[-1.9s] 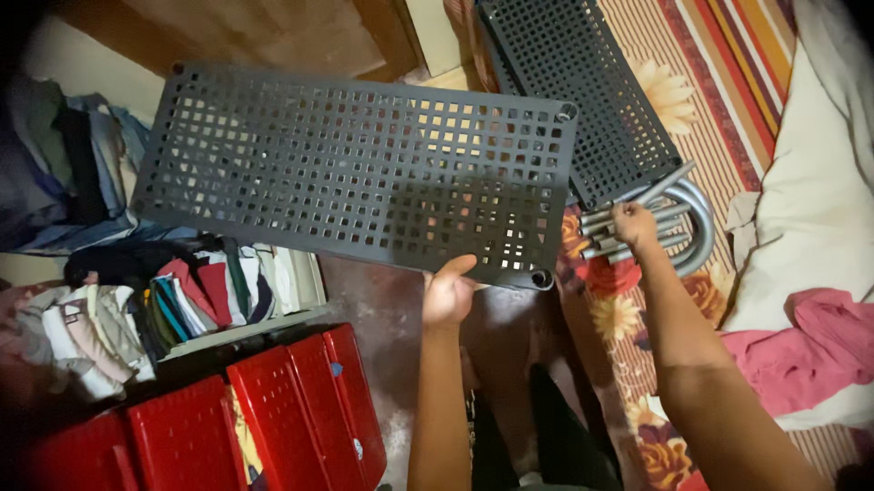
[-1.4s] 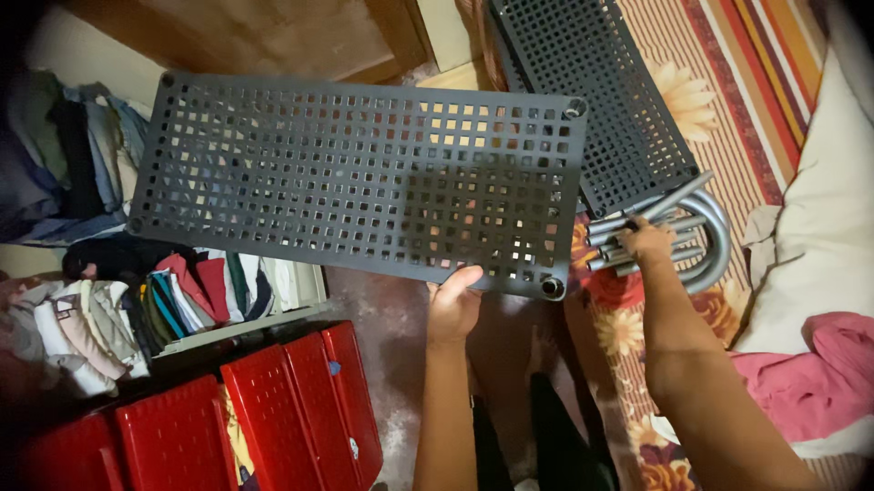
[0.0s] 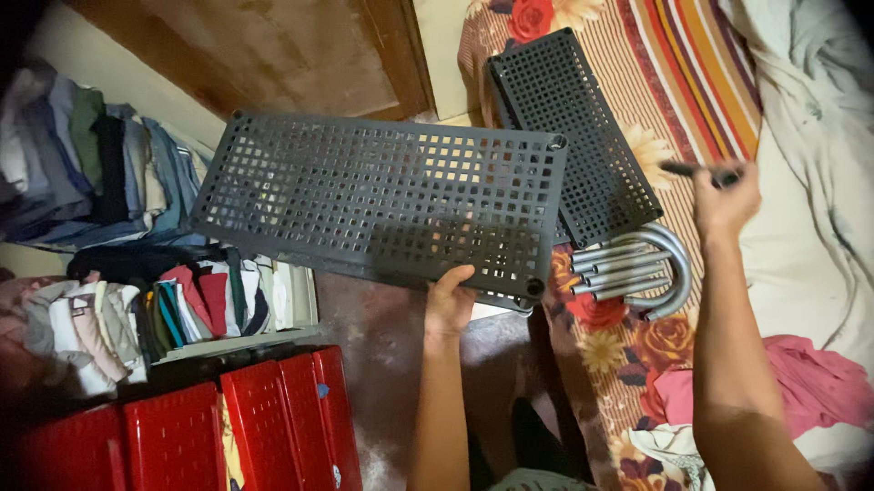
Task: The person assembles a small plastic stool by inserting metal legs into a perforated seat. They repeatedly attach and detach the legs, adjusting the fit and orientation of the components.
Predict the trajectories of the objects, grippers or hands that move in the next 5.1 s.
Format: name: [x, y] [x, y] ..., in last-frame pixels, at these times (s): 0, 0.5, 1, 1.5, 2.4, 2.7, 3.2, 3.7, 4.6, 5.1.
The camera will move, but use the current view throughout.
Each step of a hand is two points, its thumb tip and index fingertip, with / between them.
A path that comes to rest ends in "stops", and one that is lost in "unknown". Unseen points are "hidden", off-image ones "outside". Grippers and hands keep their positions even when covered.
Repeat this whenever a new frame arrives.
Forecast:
black perforated plastic rack: [385, 198] [366, 176] [348, 177] [340, 178] [295, 166] [285, 170] stops
straight gray tube: [696, 172] [637, 50] [569, 65] [508, 177] [439, 172] [424, 171] [416, 175] [415, 182] [417, 203] [452, 201]
left hand: [467, 272]/[452, 239] [459, 244]/[451, 214] [452, 233]/[448, 202] [441, 229]/[438, 207] [405, 205]/[401, 178] [396, 206]/[390, 181] [391, 209]/[385, 185] [391, 209]/[388, 186] [397, 210]/[396, 188] [401, 217]/[394, 187]
right hand: [705, 172]/[721, 166] [688, 23]/[710, 2] outside/[628, 4] [503, 121]/[534, 92] [416, 132]/[443, 99] [400, 134]/[427, 98] [390, 139]/[415, 100] [392, 153]/[408, 102] [414, 189]/[397, 145] [418, 188]/[435, 175]

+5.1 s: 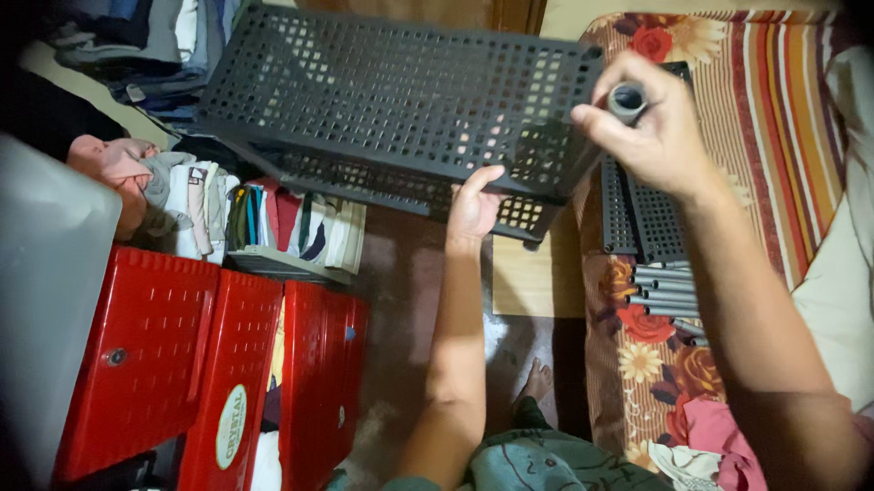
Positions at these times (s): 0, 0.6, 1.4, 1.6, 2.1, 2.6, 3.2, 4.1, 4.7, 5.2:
black perforated plastic rack: [399, 98] [416, 101] [435, 120] [451, 127] [469, 144] [454, 142] [465, 128] [475, 135] [474, 130] [492, 132]
straight gray tube: [601, 139] [626, 128] [583, 177] [577, 198] [503, 208] [466, 202] [427, 201] [410, 188] [372, 201] [362, 188]
left hand: [495, 171]/[494, 143] [513, 172]/[510, 148] [497, 195]/[503, 175] [495, 203]/[500, 183] [457, 198]/[477, 186] [434, 230]/[444, 212] [483, 214]/[492, 194] [460, 235]/[454, 203] [483, 233]/[491, 213] [528, 234]/[526, 217]
right hand: [573, 121]/[594, 113] [587, 115]/[598, 150] [654, 86]/[631, 107] [594, 123]/[580, 128] [567, 158]/[545, 146] [538, 170]/[525, 155] [525, 174]/[513, 160] [564, 156]/[563, 181] [535, 159]/[522, 159] [542, 157]/[527, 156]

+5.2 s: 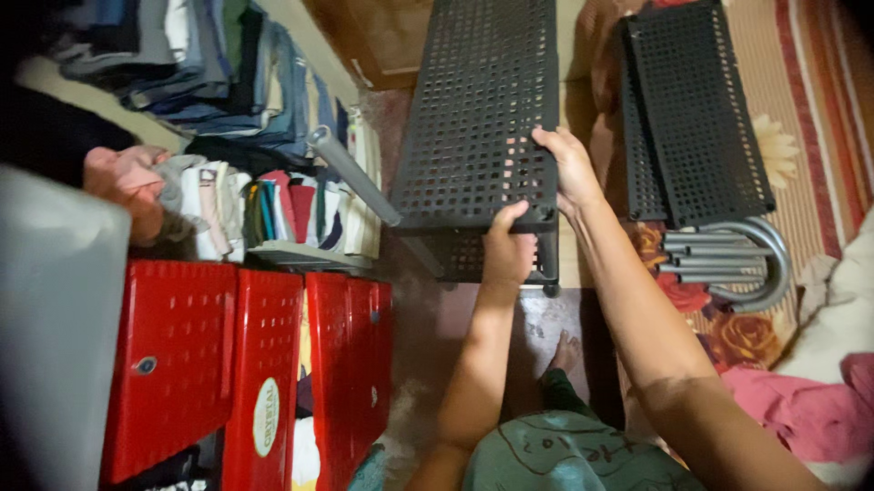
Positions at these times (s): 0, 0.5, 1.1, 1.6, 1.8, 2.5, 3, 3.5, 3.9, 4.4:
black perforated plastic rack: [485, 109] [495, 122] [513, 119] [526, 113] [526, 113] [532, 120] [538, 116] [535, 113] [524, 113] [505, 102]
straight gray tube: [355, 177] [366, 144] [382, 140] [394, 138] [390, 139] [404, 144] [407, 134] [406, 135] [402, 129] [374, 106]
straight gray tube: hidden hidden hidden hidden hidden hidden hidden [681, 217] [659, 121] [625, 105]
left hand: [529, 214]/[526, 196] [522, 213]/[520, 198] [517, 205]/[517, 194] [523, 207]/[520, 188] [524, 208]/[522, 193] [540, 221]/[537, 206] [542, 214]/[538, 199] [543, 212]/[541, 198] [543, 208]/[537, 193] [543, 208]/[547, 197]
right hand: [538, 132]/[523, 132] [554, 142]/[528, 151] [631, 251]/[637, 246] [647, 271]/[669, 253] [667, 256]/[673, 249] [700, 235]/[704, 223] [644, 268]/[651, 243] [657, 223]/[658, 208] [682, 74]/[678, 63] [707, 14]/[659, 37]

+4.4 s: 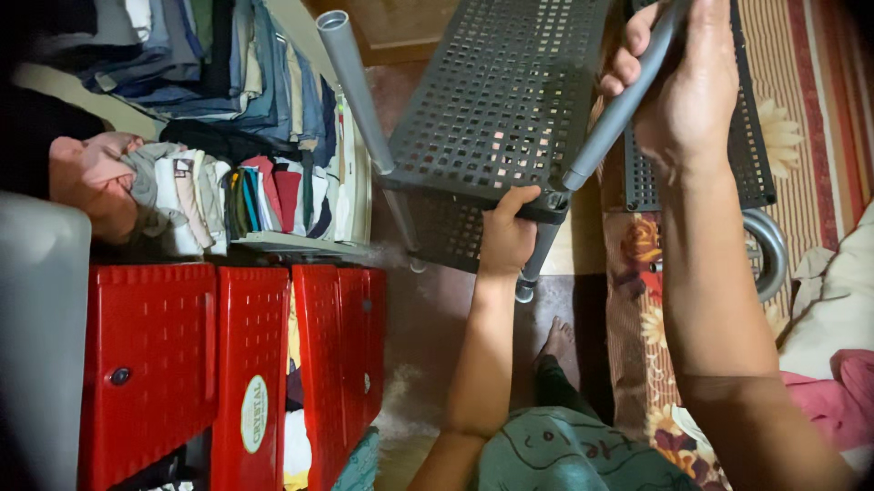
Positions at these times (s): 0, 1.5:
black perforated plastic rack: [498, 89] [446, 51]
straight gray tube: [359, 93] [332, 57]
straight gray tube: [625, 98] [541, 38]
left hand: [536, 202]/[541, 191] [502, 117]/[492, 105]
right hand: outside/[664, 25] outside

